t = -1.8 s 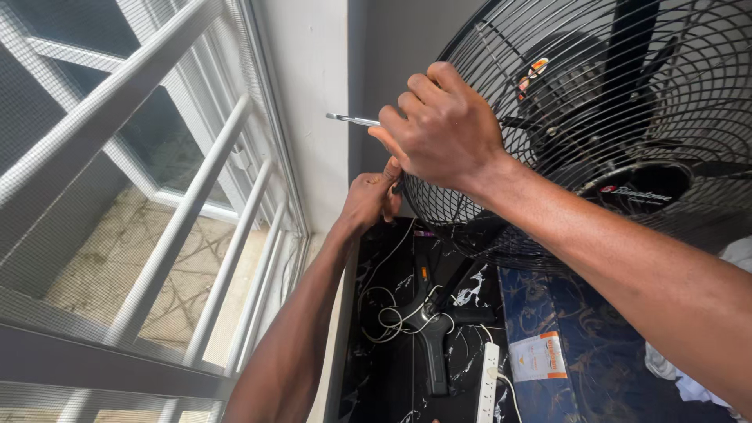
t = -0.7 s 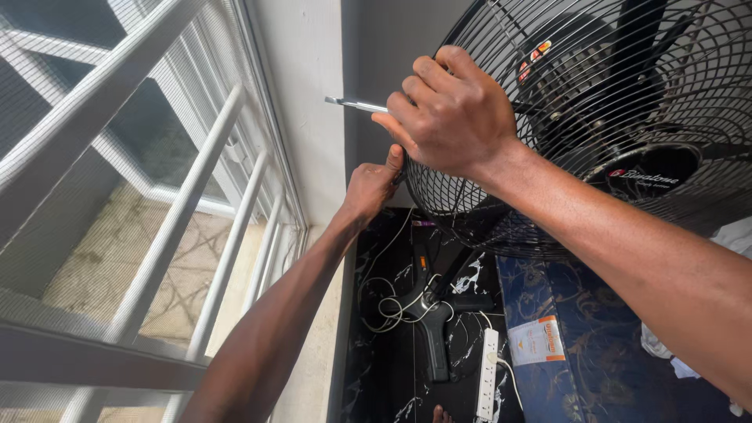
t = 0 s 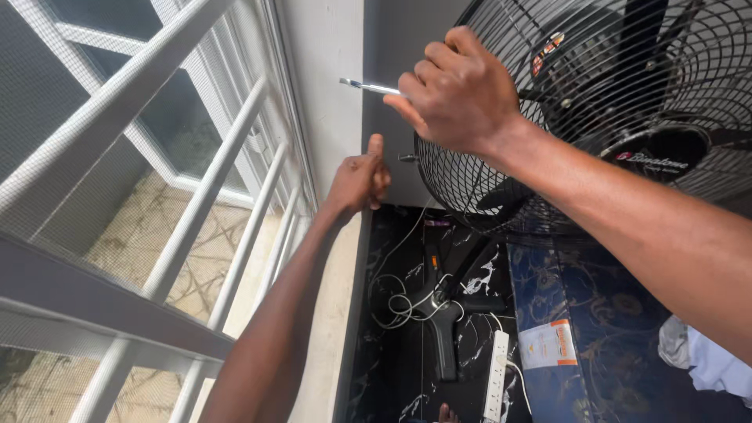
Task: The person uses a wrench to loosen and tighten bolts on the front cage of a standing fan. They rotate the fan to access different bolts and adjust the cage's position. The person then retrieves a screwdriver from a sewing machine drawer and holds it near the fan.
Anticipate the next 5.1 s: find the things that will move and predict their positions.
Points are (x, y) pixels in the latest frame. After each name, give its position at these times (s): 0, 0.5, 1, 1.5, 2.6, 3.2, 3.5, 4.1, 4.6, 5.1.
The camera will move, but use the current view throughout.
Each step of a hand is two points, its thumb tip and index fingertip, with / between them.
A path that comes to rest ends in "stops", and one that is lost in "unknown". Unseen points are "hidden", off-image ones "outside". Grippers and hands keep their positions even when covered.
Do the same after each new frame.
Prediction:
silver open-ended wrench: (388, 90) (376, 82) (373, 81) (372, 88) (689, 131) (641, 172) (659, 187) (557, 248) (534, 231) (507, 200)
black standing fan with wire cage: (599, 106) (589, 103) (584, 102) (594, 96) (653, 98) (605, 127) (625, 152) (584, 159) (579, 154) (556, 139)
left hand: (377, 138)/(384, 182) (395, 133)/(392, 171) (393, 135)/(385, 158) (403, 144)/(385, 132) (498, 207)/(427, 194) (519, 202)/(454, 182) (522, 203)/(496, 190) (518, 184)/(448, 165) (531, 185)/(449, 174) (518, 163)/(453, 156)
right hand: (388, 100)/(428, 93) (374, 91)/(415, 82) (368, 94)/(413, 89) (378, 98)/(394, 82) (680, 132)/(628, 125) (641, 176)/(588, 181) (651, 191)/(595, 194) (553, 237)/(534, 232) (532, 226)/(527, 241) (507, 201)/(493, 198)

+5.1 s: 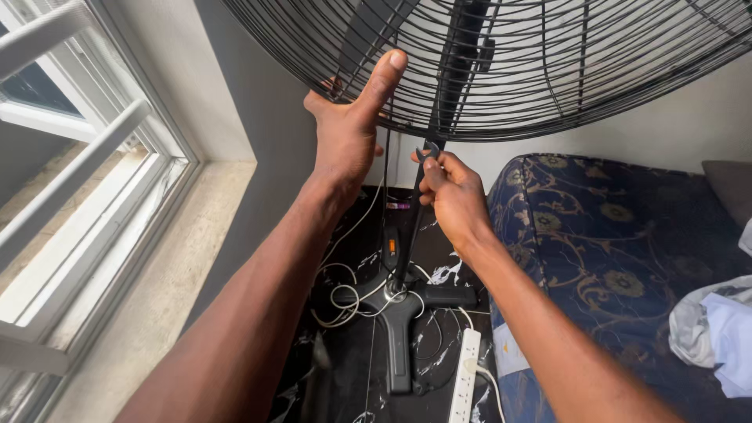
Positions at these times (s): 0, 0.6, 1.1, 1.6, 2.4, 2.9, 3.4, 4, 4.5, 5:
silver open-ended wrench: (430, 162) (423, 158) (422, 155) (418, 169) (406, 152) (390, 149) (379, 175) (398, 193) (436, 195) (446, 177)
black standing fan with wire cage: (488, 41) (468, 59) (472, 59) (478, 56) (468, 82) (482, 97) (517, 109) (498, 108) (497, 90) (495, 72)
left hand: (400, 66)/(340, 77) (394, 83)/(347, 98) (414, 80)/(384, 79) (411, 85)/(367, 77) (406, 71)/(352, 94) (388, 71)/(387, 93) (378, 75)/(373, 96) (376, 76)/(366, 106) (381, 58)/(337, 72) (382, 52)/(341, 57)
right hand: (427, 163)/(412, 159) (421, 158)/(409, 154) (424, 149)/(411, 165) (441, 147)/(400, 153) (413, 119)/(399, 132) (452, 97)/(382, 90) (384, 124)/(396, 122) (449, 152)/(420, 146) (454, 149)/(428, 145) (512, 114)/(421, 131)

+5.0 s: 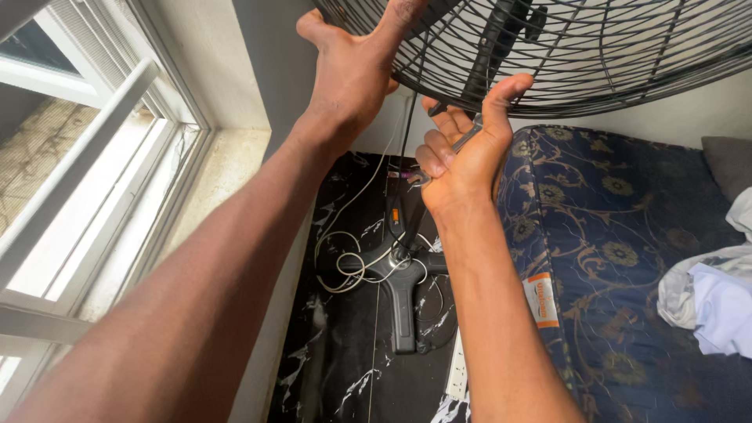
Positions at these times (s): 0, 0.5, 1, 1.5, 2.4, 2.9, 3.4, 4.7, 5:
silver open-ended wrench: (458, 145) (656, 145) outside hidden hidden hidden hidden hidden hidden
black standing fan with wire cage: (517, 33) outside outside outside hidden hidden hidden hidden hidden
left hand: (402, 3)/(355, 14) (372, 56)/(315, 69) (306, 149)/(272, 157) (158, 118)/outside unknown
right hand: (533, 76)/(435, 97) (533, 138)/(499, 147) outside unknown

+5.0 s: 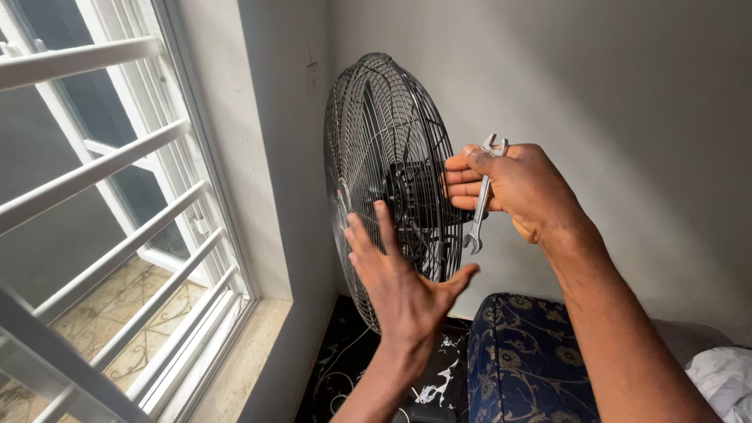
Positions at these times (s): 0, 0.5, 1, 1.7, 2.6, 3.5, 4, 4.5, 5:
silver open-ended wrench: (483, 195) (485, 194) (471, 197) (434, 195) (415, 212) (409, 208) hidden hidden hidden
black standing fan with wire cage: (397, 200) (411, 202) (431, 201) (395, 190) (392, 181) (384, 185) (400, 168) (401, 178) (393, 186)
left hand: (478, 270)/(375, 201) (453, 273)/(391, 190) (426, 278)/(385, 183) (415, 241)/(344, 180) (419, 231)/(356, 175) (414, 237)/(352, 184) (418, 245)/(339, 194) (406, 256)/(342, 195) (375, 262)/(339, 235)
right hand: (472, 147)/(455, 166) (469, 149)/(456, 160) (458, 149)/(449, 160) (428, 154)/(412, 162) (414, 219)/(402, 212) (407, 212)/(403, 196) (412, 289)/(404, 297) (394, 269)/(383, 284) (384, 261)/(370, 262)

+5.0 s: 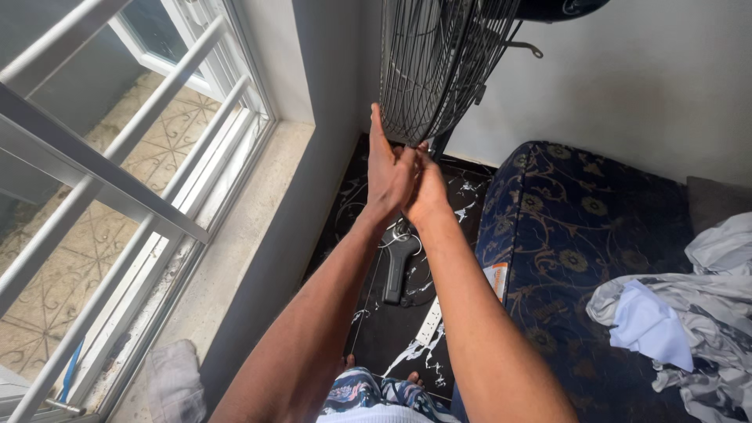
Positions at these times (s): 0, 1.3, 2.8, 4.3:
silver open-ended wrench: hidden (407, 184) (421, 175) hidden
black standing fan with wire cage: (449, 47) (406, 60) stops
left hand: (409, 145)/(371, 106) (399, 157)/(403, 149) (392, 168)/(394, 156) (390, 153)/(401, 156)
right hand: (419, 145)/(403, 144) (407, 157)/(401, 151) (425, 177)/(419, 174) (402, 155)/(395, 150)

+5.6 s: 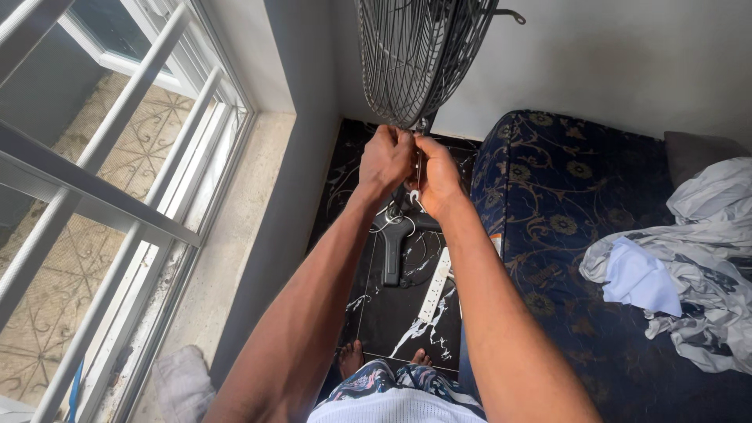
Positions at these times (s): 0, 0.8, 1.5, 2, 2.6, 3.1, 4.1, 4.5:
silver open-ended wrench: (418, 170) (429, 175) (432, 145) (451, 164) (464, 154) (456, 155) (330, 211) (277, 230)
black standing fan with wire cage: (423, 38) (423, 38) (446, 44) (448, 44) (440, 41) (425, 53) stops
left hand: (406, 131)/(398, 138) (395, 133)/(393, 132) (454, 118)/(374, 12) (441, 121)/(375, 13) (439, 117)/(372, 18) (418, 150)/(385, 169) (299, 207)/(306, 204) (263, 244)/(253, 233)
right hand: (421, 134)/(410, 141) (428, 181)/(425, 159) (433, 151)/(431, 148) (445, 152)/(432, 163) (467, 149)/(460, 146) (461, 173)/(452, 154) (358, 207)/(352, 188) (303, 218)/(298, 207)

